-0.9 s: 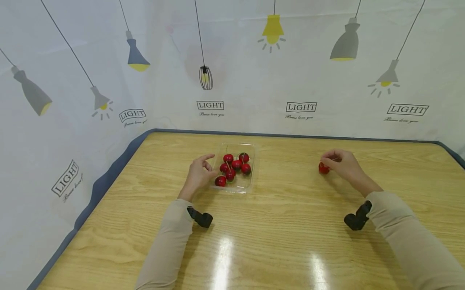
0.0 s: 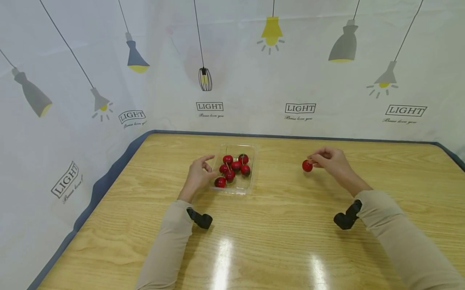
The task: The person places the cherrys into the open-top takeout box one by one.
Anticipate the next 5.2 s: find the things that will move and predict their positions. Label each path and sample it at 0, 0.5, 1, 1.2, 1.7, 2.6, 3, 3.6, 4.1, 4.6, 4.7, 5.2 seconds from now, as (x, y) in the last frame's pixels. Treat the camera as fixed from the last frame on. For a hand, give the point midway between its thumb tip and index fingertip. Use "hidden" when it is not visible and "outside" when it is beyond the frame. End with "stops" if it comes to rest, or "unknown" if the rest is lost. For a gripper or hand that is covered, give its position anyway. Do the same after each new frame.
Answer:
red cherry with stem: (307, 166) (307, 167) (301, 166) (296, 166) (281, 163) (257, 160) (245, 162) (239, 164) (237, 166) (236, 169) stops
right hand: (308, 155) (304, 154) (297, 152) (292, 152) (282, 150) (256, 149) (245, 151) (237, 154) (236, 155) stops

